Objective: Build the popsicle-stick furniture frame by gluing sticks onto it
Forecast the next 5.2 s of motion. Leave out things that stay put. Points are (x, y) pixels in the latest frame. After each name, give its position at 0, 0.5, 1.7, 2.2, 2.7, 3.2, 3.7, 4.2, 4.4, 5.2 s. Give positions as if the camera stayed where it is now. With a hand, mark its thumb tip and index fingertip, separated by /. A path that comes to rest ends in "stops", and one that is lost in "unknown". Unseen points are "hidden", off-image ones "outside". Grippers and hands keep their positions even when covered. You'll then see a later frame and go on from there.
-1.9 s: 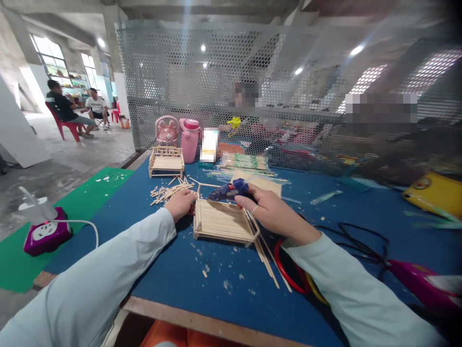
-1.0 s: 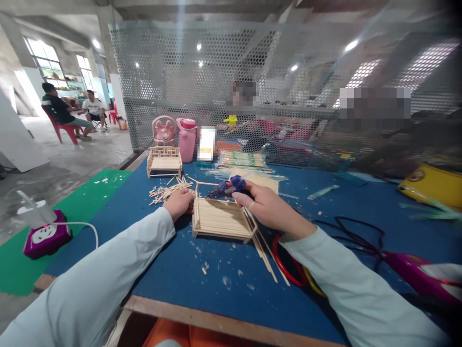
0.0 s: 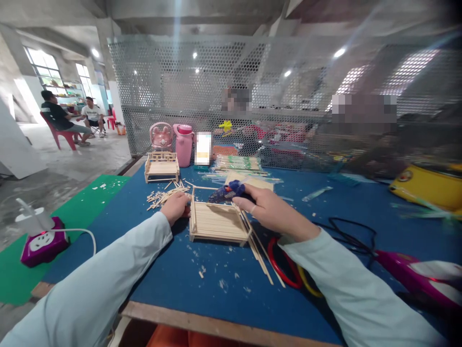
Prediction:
blue hot glue gun: (230, 192) (247, 177) (249, 183) stops
short wooden stick: hidden (179, 178) (204, 197) (203, 199) (203, 200) (203, 199) stops
left hand: (191, 199)/(191, 199) (185, 182)/(184, 174) (185, 203)/(190, 190) (203, 209)/(199, 195) (204, 209)/(199, 196) (203, 209)/(199, 195) (205, 207)/(203, 203) stops
right hand: (235, 197)/(228, 194) (253, 183)/(249, 175) (207, 195)/(205, 198) (207, 194)/(209, 200) (207, 195)/(210, 201) (208, 196)/(211, 202) (215, 201)/(207, 202) (215, 199)/(204, 199) (215, 200)/(204, 199) (215, 200)/(203, 195)

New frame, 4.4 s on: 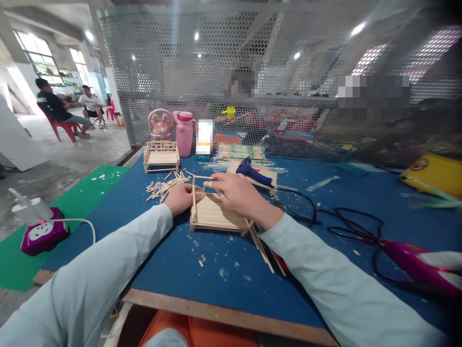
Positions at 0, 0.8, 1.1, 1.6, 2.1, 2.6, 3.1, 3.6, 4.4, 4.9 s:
blue hot glue gun: (252, 172) (252, 172) (252, 172) (252, 172) (252, 172) (252, 172) (252, 172) (252, 172) (248, 169) (256, 161)
right hand: (217, 190)/(205, 189) (216, 189)/(204, 185) (218, 187)/(206, 182) (219, 191)/(205, 185) (219, 190)/(205, 186) (222, 190)/(206, 183) (222, 191)/(206, 185) (265, 140)/(277, 163) (245, 176)/(250, 171) (253, 163)/(252, 166)

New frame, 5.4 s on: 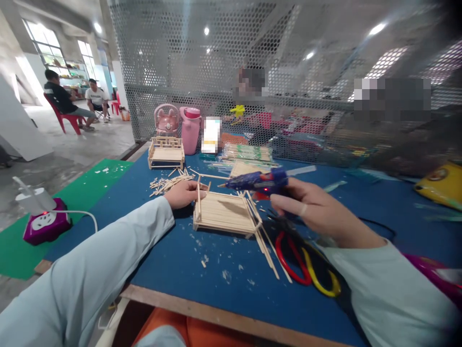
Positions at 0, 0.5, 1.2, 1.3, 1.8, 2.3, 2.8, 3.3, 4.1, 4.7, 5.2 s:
blue hot glue gun: (260, 181) (235, 189) (235, 190) (236, 189) (283, 165) (259, 169) (265, 172) stops
right hand: (267, 196)/(263, 197) (243, 199)/(241, 198) (244, 199)/(240, 195) (245, 198)/(241, 195) (278, 176)/(271, 166) (262, 171)/(258, 157) (212, 184)/(213, 188) stops

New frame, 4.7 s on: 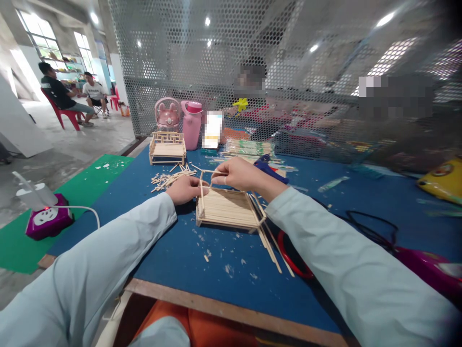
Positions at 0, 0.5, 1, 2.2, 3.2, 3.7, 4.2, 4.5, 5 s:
short wooden stick: hidden hidden hidden hidden hidden (257, 176) (264, 178) (219, 191) (216, 181)
right hand: (214, 181)/(216, 185) (214, 181)/(215, 184) (215, 181)/(216, 185) (304, 225)/(298, 225) (243, 183)/(241, 186) (262, 175)/(259, 179) (274, 177)/(266, 180) (230, 190)/(227, 193) (221, 178)/(217, 182)

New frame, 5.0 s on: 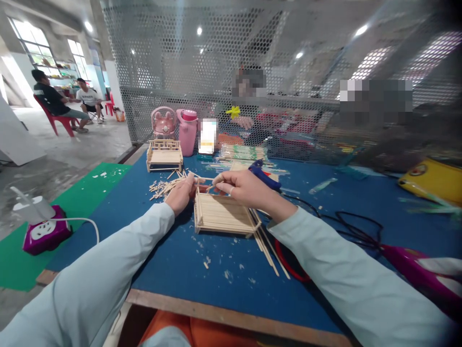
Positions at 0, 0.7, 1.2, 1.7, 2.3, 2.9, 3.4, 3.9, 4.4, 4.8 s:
short wooden stick: (212, 188) (218, 190) (215, 189) (214, 188) hidden hidden (276, 179) (263, 262) (241, 263) (233, 246)
left hand: (196, 170)/(209, 183) (195, 169)/(209, 181) (195, 170)/(209, 181) (195, 170)/(209, 182) (196, 171)/(209, 182) (196, 171)/(208, 181) (183, 169)/(192, 174) (225, 238)/(228, 226) (244, 273)/(249, 279) (251, 258)/(239, 260)
right hand: (217, 185)/(213, 189) (221, 184)/(217, 184) (217, 182)/(216, 186) (217, 181)/(215, 184) (227, 190)/(210, 184) (224, 193)/(209, 187) (265, 156)/(251, 149) (268, 235)/(266, 231) (290, 242)/(290, 231) (286, 243)/(291, 245)

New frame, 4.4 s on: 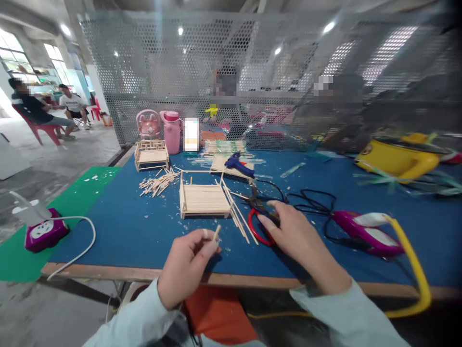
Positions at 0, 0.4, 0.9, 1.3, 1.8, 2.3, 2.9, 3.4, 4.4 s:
dark-handled cutting pliers: (260, 206) (260, 207) (275, 197) (278, 217) (245, 221) (240, 223) (239, 231) (242, 224) (260, 197)
short wooden stick: (217, 233) (210, 221) (228, 227) (256, 246) (212, 212) (221, 218) (222, 220) (226, 218) (212, 220)
left hand: (217, 239)/(223, 245) (221, 226)/(215, 232) (232, 233)/(233, 240) (254, 249)/(257, 261) (220, 216)/(220, 225) (228, 224)/(224, 241) (224, 224)/(227, 252) (228, 220)/(224, 250) (222, 220)/(226, 223)
right hand: (259, 216)/(261, 208) (258, 218)/(263, 220) (293, 217)/(293, 227) (253, 250)/(234, 233) (256, 241)/(235, 213) (256, 242)/(231, 218) (261, 249)/(229, 225) (269, 242)/(242, 222) (277, 212)/(266, 188)

